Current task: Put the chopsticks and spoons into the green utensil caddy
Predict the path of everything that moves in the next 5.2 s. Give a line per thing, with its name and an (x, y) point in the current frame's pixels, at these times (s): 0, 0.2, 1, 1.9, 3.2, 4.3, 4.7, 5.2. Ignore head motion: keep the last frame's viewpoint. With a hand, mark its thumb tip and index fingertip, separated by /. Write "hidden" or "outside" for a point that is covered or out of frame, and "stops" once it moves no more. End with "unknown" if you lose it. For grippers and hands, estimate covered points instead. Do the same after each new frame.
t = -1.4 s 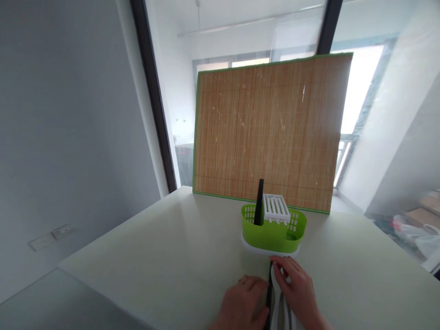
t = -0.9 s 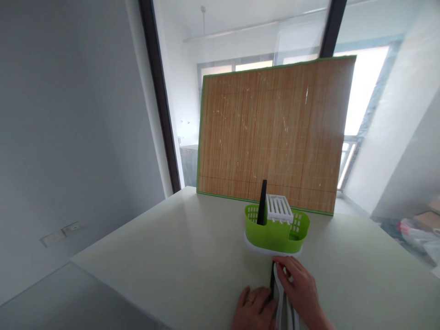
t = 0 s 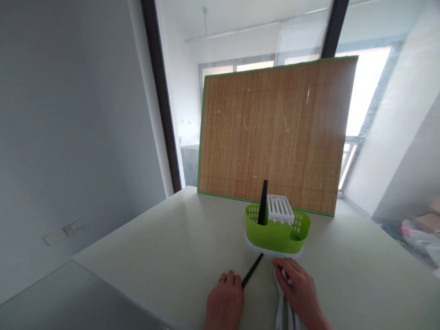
pair of black chopsticks: (244, 282) (237, 283) (260, 261) (266, 258) (263, 202) stops
left hand: (234, 290)/(239, 284) (227, 287)/(232, 285) (260, 268)/(264, 263) (265, 257)/(267, 255) (261, 200)/(261, 197) (259, 200)/(259, 195) (258, 221)/(259, 218) (280, 267)/(276, 261)
right hand: (279, 269)/(272, 262) (279, 269)/(271, 263) (260, 296)/(261, 292) (262, 289)/(261, 290) (269, 278)/(265, 281) (270, 276)/(266, 279) (284, 262)/(280, 261) (291, 256)/(288, 257)

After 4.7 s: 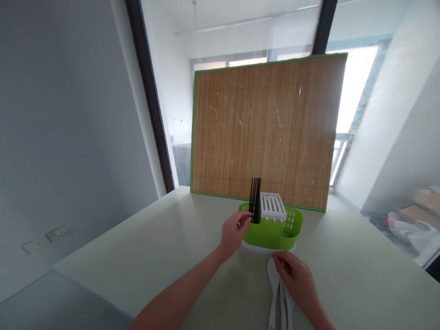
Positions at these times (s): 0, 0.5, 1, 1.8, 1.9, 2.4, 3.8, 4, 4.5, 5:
white plastic spoon: (274, 291) (274, 291) (266, 292) (266, 288) (262, 282) (242, 188) (247, 207) stops
white plastic spoon: (283, 300) (283, 300) (283, 300) (283, 300) (283, 300) (283, 300) (283, 300) (283, 300) (273, 290) (259, 270)
left hand: (250, 219)/(252, 216) (273, 264)/(270, 258) (267, 262)/(266, 263) (265, 258)/(264, 262) (261, 251)/(260, 255) (234, 173)/(232, 174) (266, 247)/(267, 241) (284, 276)/(285, 264) (274, 270)/(276, 270) (260, 245)/(259, 249)
right hand: (277, 259)/(273, 259) (284, 253)/(281, 254) (279, 259)/(277, 257) (276, 262)/(272, 258) (278, 261)/(274, 257) (276, 263)/(272, 259) (284, 254)/(281, 252) (285, 251)/(282, 250) (280, 254)/(276, 253) (281, 256)/(277, 255)

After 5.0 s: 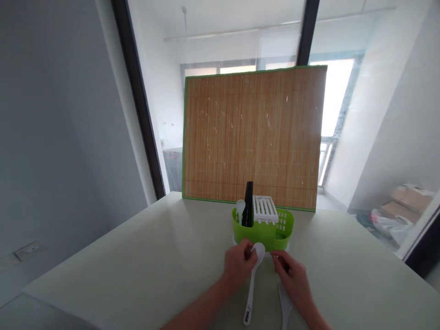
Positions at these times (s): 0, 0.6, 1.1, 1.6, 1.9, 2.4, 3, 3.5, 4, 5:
white plastic spoon: (253, 275) (241, 205) (241, 211) (240, 211) (240, 211) (240, 211) (240, 211) (240, 211) (240, 211) hidden
wide white rice spoon: (285, 306) (285, 306) (285, 306) (285, 306) (285, 306) (284, 305) (282, 303) (272, 279) (238, 201) (241, 212)
left hand: (254, 250)/(253, 253) (235, 193)/(234, 193) (239, 206)/(241, 199) (249, 227)/(250, 222) (287, 289)/(283, 273) (282, 290)/(279, 291) (281, 288)/(279, 287) (267, 253)/(267, 252) (231, 189)/(230, 186) (243, 209)/(237, 209)
right hand: (274, 259)/(271, 258) (272, 260)/(270, 259) (271, 262)/(268, 260) (279, 254)/(276, 253) (287, 250)/(283, 249) (281, 253)/(277, 253) stops

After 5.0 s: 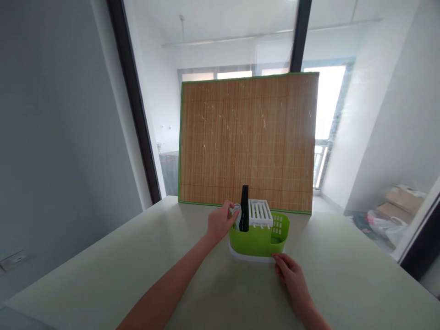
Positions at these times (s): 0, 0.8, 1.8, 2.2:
left hand: (238, 214)/(233, 213) (278, 303)/(273, 302) (278, 300)/(274, 301) (277, 299)/(273, 301)
right hand: (275, 256)/(271, 258) (262, 267)/(260, 272) (263, 266)/(261, 268) (264, 265)/(262, 268)

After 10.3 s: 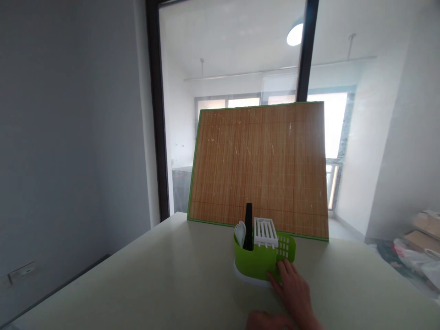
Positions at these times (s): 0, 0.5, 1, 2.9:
wide white rice spoon: (240, 234) (240, 233) (241, 233) (131, 316)
right hand: (273, 272)/(277, 268) (279, 290)/(275, 278) (281, 292)/(275, 282) (277, 298)/(271, 293)

